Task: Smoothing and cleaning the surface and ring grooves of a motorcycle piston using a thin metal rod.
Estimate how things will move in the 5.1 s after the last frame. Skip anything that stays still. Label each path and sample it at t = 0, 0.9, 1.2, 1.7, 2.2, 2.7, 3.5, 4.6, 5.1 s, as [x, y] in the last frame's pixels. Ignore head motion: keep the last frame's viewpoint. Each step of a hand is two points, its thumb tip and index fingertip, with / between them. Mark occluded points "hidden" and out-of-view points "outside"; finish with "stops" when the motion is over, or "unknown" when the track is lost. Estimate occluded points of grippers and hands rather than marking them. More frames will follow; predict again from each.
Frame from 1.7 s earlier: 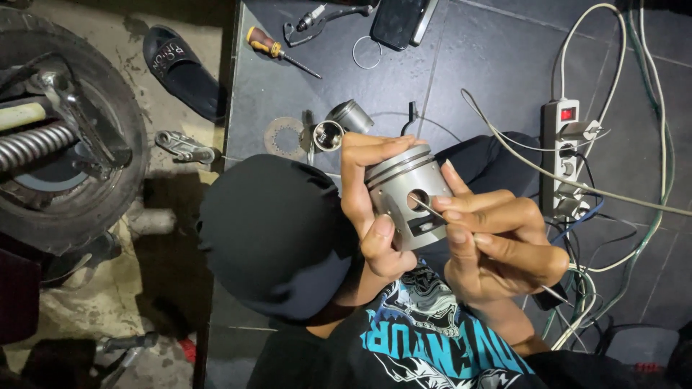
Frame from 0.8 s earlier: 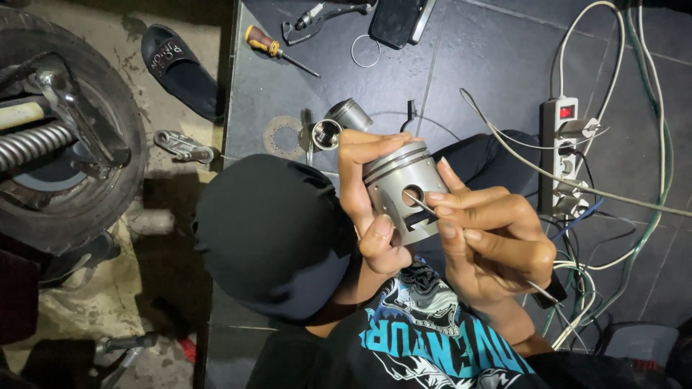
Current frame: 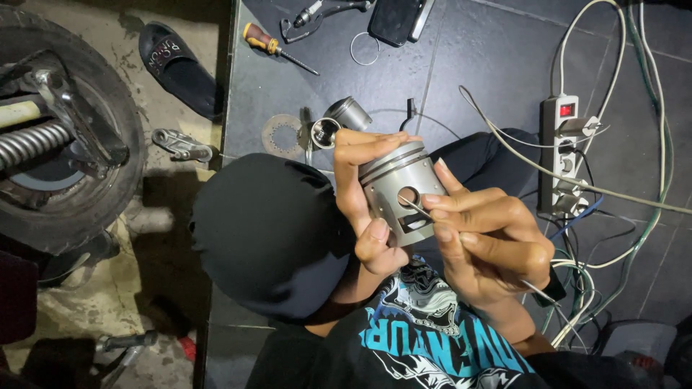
silver piston with slotted skirt: [403, 194] [406, 189] [405, 194] [421, 198] [418, 194] [417, 193] [414, 191] stops
thin metal rod: [479, 250] [476, 245] [479, 241] [506, 247] [501, 243] [503, 235] [493, 239] [488, 236] [484, 234]
left hand: [389, 226]/[398, 140] [400, 221]/[400, 135] [395, 225]/[404, 138] [391, 226]/[429, 144] [391, 226]/[424, 141] [389, 228]/[421, 143] [382, 224]/[421, 141] [380, 220]/[417, 140] [382, 218]/[416, 137]
right hand: [441, 228]/[479, 241] [441, 222]/[475, 240] [441, 233]/[470, 240] [466, 231]/[512, 237] [462, 220]/[507, 231] [465, 217]/[507, 223] [456, 218]/[502, 226] [452, 216]/[497, 222] [448, 213]/[489, 223]

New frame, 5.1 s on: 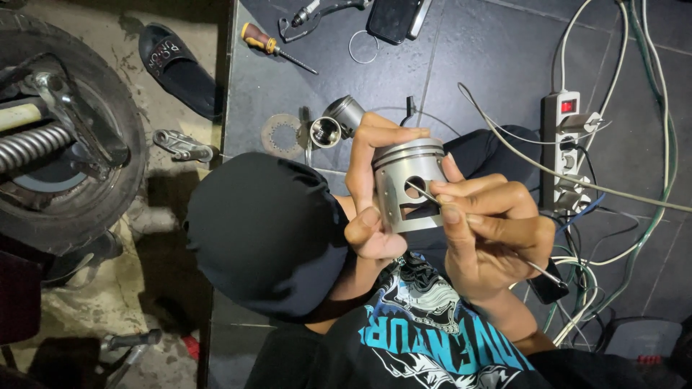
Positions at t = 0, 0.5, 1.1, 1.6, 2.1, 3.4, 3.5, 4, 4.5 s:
silver piston with slotted skirt: [412, 186] [417, 184] [415, 189] [417, 189] [406, 196] [313, 174] [353, 120] hidden [439, 151]
thin metal rod: [486, 234] [492, 232] [496, 229] [499, 227] [483, 237] hidden hidden hidden outside
left hand: [381, 217]/[417, 136] [390, 214]/[426, 136] [385, 223]/[420, 137] [391, 221]/[424, 139] [369, 228]/[413, 141] [287, 178]/[275, 82] [413, 49]/[332, 6] unknown
right hand: [449, 212]/[491, 223] [456, 206]/[500, 220] [458, 209]/[501, 217] [463, 208]/[506, 216] [445, 223]/[490, 227] unknown

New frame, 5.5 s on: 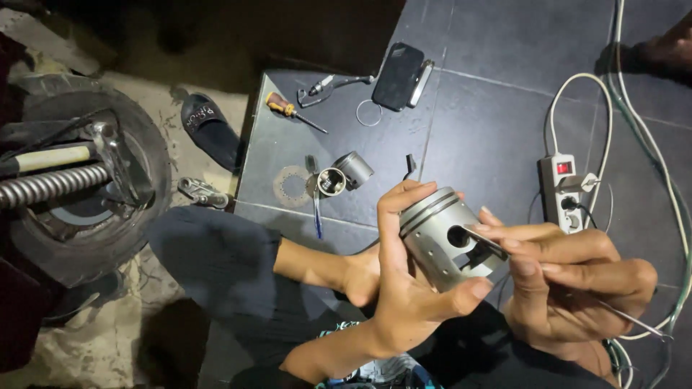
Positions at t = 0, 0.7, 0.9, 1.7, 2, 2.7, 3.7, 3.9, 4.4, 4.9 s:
silver piston with slotted skirt: [450, 240] [453, 242] [450, 241] [443, 239] [441, 240] [434, 240] [426, 239] [426, 240] [421, 237] [413, 223]
thin metal rod: [564, 283] [562, 291] [557, 288] [544, 289] [541, 285] [532, 296] [519, 286] [516, 298] [505, 296] [492, 259]
left hand: [484, 287]/[428, 189] [427, 240]/[426, 191] [420, 237]/[423, 189] [424, 241]/[415, 189] [424, 242]/[411, 192] [426, 246]/[405, 197] [418, 243]/[393, 200] [419, 246]/[394, 200] [414, 240]/[392, 199] [403, 228]/[384, 189]
right hand: [517, 262]/[571, 260] [513, 271]/[541, 262] [512, 264]/[568, 260] [497, 272]/[528, 264] [495, 269]/[544, 261] [487, 277]/[501, 280] [474, 276]/[513, 268] [474, 277]/[483, 282] [465, 282]/[480, 284] [455, 252]/[485, 252]

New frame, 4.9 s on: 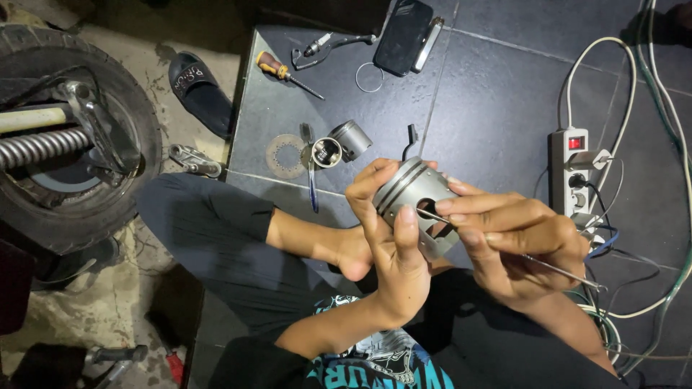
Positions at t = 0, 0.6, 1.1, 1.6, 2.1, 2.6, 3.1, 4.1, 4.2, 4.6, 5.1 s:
silver piston with slotted skirt: [423, 206] [424, 207] [422, 207] [423, 207] [427, 210] [435, 212] [435, 193] [418, 191] [417, 191] [390, 185] [396, 177]
thin metal rod: [509, 249] [508, 259] [509, 248] [504, 259] [516, 258] [528, 258] [525, 237] [535, 244] [535, 242] [500, 222] [416, 182]
left hand: [411, 211]/[391, 167] [416, 211]/[396, 167] [412, 209]/[394, 169] [414, 208]/[397, 168] [417, 209]/[405, 170] [426, 209]/[413, 164] [423, 194]/[410, 142] [438, 231]/[390, 153] [437, 233]/[390, 155] [409, 215]/[364, 147] [411, 208]/[373, 139]
right hand: [467, 239]/[502, 241] [469, 238]/[498, 249] [469, 238]/[503, 241] [465, 243]/[504, 250] [471, 251]/[515, 248] [490, 244]/[539, 246] [473, 221]/[505, 230] [493, 238]/[528, 248] [492, 234]/[533, 248] [465, 217]/[494, 231] [494, 149]/[506, 136]

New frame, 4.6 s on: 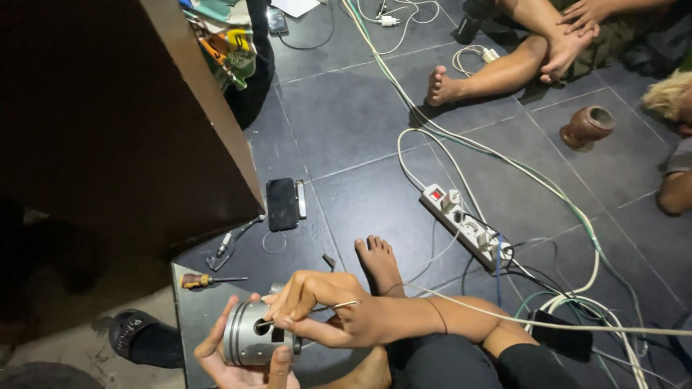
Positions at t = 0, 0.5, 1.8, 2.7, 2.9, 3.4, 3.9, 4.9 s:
silver piston with slotted skirt: [259, 335] [264, 325] [270, 331] [269, 329] [269, 328] [274, 328] [270, 331] [271, 336]
thin metal rod: [307, 313] [319, 309] [303, 289] [335, 301] [338, 299] [346, 299] [346, 299] [351, 295]
left hand: [287, 346]/[226, 322] [287, 340]/[234, 311] [276, 345]/[240, 311] [275, 347]/[244, 307] stops
right hand: [286, 326]/[304, 322] [351, 248]/[351, 236] [280, 304]/[300, 297] [322, 316]/[323, 310] [318, 315]/[325, 310] [329, 317]/[334, 307] [330, 320]/[340, 311] [333, 318]/[342, 316]

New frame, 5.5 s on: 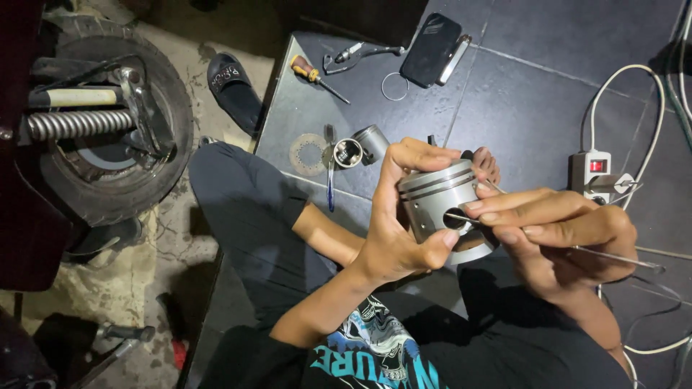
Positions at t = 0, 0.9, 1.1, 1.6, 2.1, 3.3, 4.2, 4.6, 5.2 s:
left hand: [454, 232]/[439, 163] [453, 230]/[444, 160] [453, 230]/[442, 159] [451, 231]/[437, 160] [453, 230]/[440, 159] [450, 235]/[441, 164] [458, 234]/[444, 162] [463, 236]/[443, 165] [447, 207]/[437, 157]
right hand: [508, 239]/[546, 235] [507, 245]/[530, 239] [504, 244]/[554, 234] [501, 249]/[544, 240] [500, 243]/[538, 235] [505, 251]/[553, 238] [519, 253]/[569, 235] [517, 241]/[570, 234] [506, 229]/[537, 227]

